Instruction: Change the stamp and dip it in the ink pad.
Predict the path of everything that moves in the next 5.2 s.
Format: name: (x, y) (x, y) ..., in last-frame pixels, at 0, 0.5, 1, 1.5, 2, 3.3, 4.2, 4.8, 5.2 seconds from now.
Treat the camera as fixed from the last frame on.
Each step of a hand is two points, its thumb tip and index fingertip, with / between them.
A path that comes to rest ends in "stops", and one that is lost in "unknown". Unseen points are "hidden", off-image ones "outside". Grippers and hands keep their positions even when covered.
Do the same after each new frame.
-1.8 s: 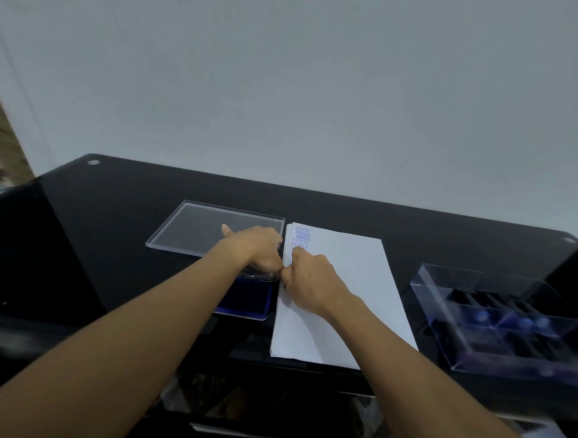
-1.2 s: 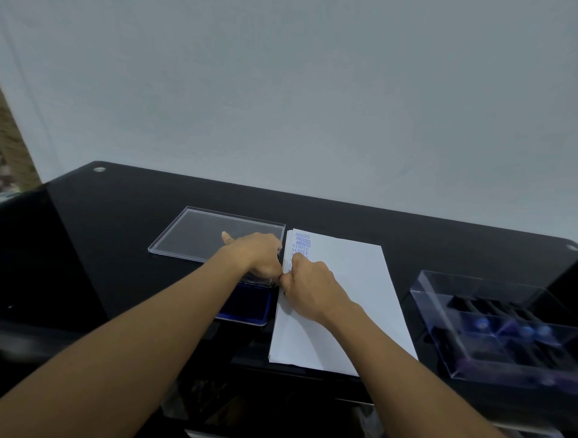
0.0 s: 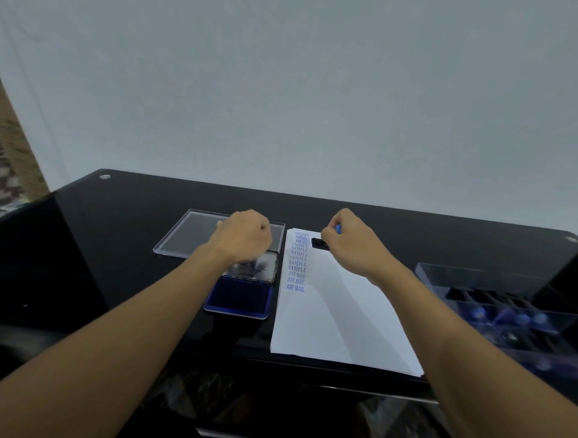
black stamp with blue knob: (326, 239) (330, 245) (404, 273) (486, 302) (473, 324) (478, 346) stops
black stamp with blue knob: (469, 303) (469, 303) hidden hidden hidden hidden hidden (476, 270) (409, 256)
left hand: (255, 229)/(266, 244) (270, 236)/(276, 229) (352, 263)/(353, 249) (420, 292)/(419, 278) (457, 309)/(442, 284) (453, 289)/(438, 271) (454, 278)/(436, 264) (419, 261)/(405, 240) (345, 241)/(335, 221)
right hand: (328, 227)/(329, 231) (335, 239)/(329, 241) (420, 260)/(407, 270) (493, 292)/(494, 301) (486, 316)/(495, 320) (483, 290)/(469, 295) (465, 290)/(466, 292) (475, 265)/(482, 268) (408, 243)/(418, 253)

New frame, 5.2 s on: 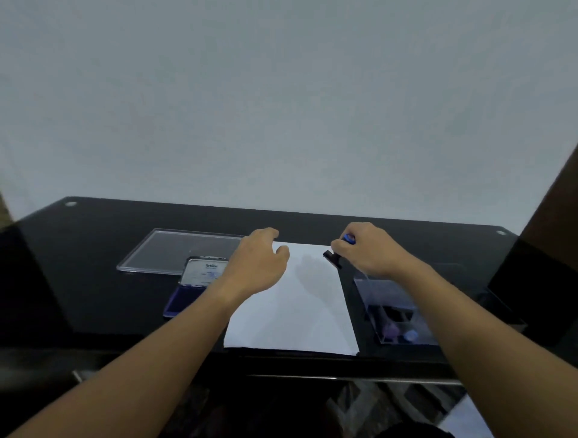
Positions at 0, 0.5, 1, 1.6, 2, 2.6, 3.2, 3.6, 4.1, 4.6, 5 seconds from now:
black stamp with blue knob: (339, 252) (244, 252) (203, 267) (182, 281) (178, 292) hidden hidden hidden hidden hidden hidden
left hand: (282, 243)/(277, 227) (188, 245)/(183, 231) (159, 270)/(159, 258) (155, 288)/(157, 271) stops
right hand: (335, 241)/(345, 249) (240, 241)/(248, 245) (200, 259)/(209, 262) (178, 271)/(185, 278) (173, 276)/(184, 279) stops

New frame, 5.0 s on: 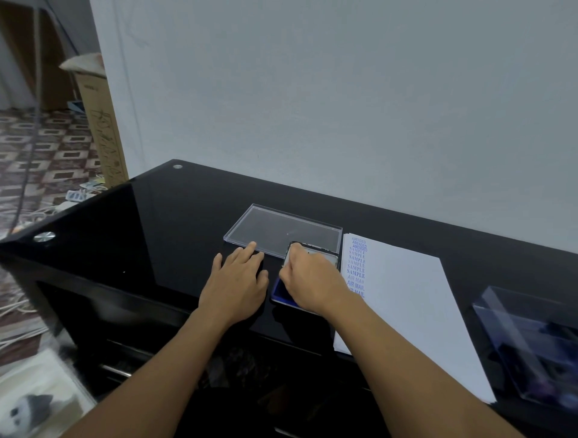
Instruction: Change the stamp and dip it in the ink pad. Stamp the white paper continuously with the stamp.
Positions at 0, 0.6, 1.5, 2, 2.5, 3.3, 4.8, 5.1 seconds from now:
black stamp with blue knob: hidden hidden (362, 254) (366, 279) (361, 287) (356, 290) (351, 292) (350, 292)
left hand: (263, 268)/(262, 251) (264, 267)/(262, 250) (314, 239)/(312, 219) (338, 254)/(337, 241) (348, 279)/(342, 253) (346, 284)/(339, 262) (340, 281)/(338, 257) (340, 281)/(340, 259)
right hand: (287, 263)/(295, 267) (286, 263)/(293, 266) (359, 241)/(364, 251) (369, 261)/(380, 270) (357, 274)/(369, 284) (354, 277)/(365, 288) (351, 276)/(362, 283) (350, 277)/(363, 283)

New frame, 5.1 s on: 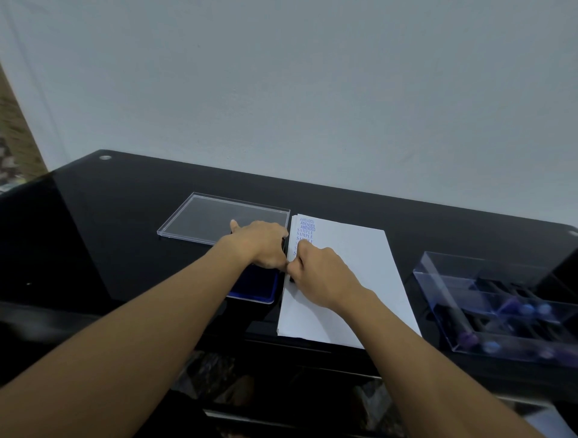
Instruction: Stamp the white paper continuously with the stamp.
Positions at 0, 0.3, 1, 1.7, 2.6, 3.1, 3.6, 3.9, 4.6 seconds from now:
black stamp with blue knob: (294, 274) (294, 273) (294, 274) (322, 238) (318, 240) (263, 254) (239, 257) (231, 260) hidden
left hand: (286, 264)/(286, 242) (287, 262)/(285, 241) (289, 251)/(287, 242) (264, 227)/(259, 205) (253, 223)/(250, 204) (205, 240)/(200, 224) (202, 256)/(200, 234) stops
right hand: (294, 259)/(306, 264) (294, 258)/(305, 264) (294, 256)/(306, 263) (325, 220)/(330, 226) (322, 226)/(326, 233) (260, 236)/(272, 247) (232, 245)/(238, 250) (227, 248)/(236, 250) (224, 255)/(234, 255)

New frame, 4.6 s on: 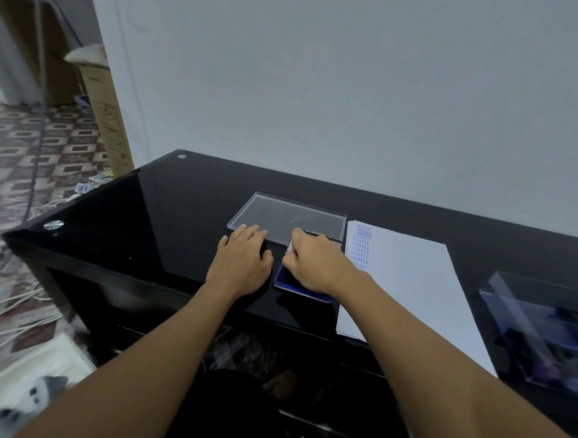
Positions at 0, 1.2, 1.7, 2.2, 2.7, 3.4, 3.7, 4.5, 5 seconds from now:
left hand: (267, 249)/(263, 228) (266, 250)/(263, 228) (267, 249)/(263, 229) (267, 249)/(263, 229) (267, 249)/(264, 229) (267, 249)/(264, 228) (267, 249)/(264, 228) (267, 248)/(264, 226) (282, 229)/(277, 213)
right hand: (289, 251)/(298, 252) (288, 250)/(297, 253) (290, 252)/(300, 256) (290, 252)/(299, 255) (288, 250)/(297, 253) (289, 251)/(298, 253) (290, 251)/(298, 253) (289, 249)/(298, 252) (348, 225)/(356, 233)

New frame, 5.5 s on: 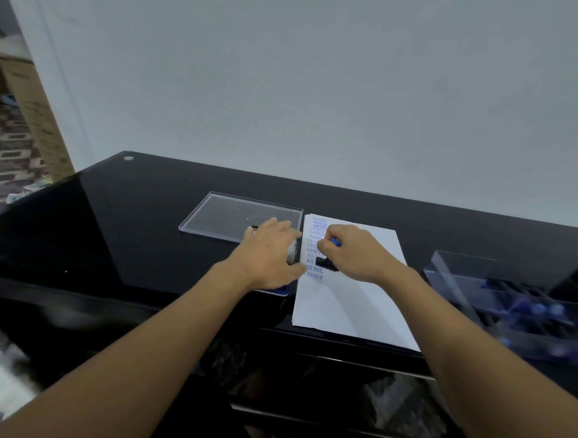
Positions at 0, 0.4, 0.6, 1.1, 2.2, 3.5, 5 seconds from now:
black stamp with blue knob: (329, 256) (320, 269) (316, 271) (311, 273) (308, 276) stops
left hand: (304, 264)/(301, 231) (304, 281)/(302, 235) (303, 284)/(300, 237) (305, 283)/(299, 238) (304, 287)/(299, 237) (300, 290)/(299, 237) (299, 282)/(292, 239)
right hand: (323, 240)/(336, 253) (316, 252)/(326, 262) (311, 256)/(322, 264) (307, 259)/(317, 266) stops

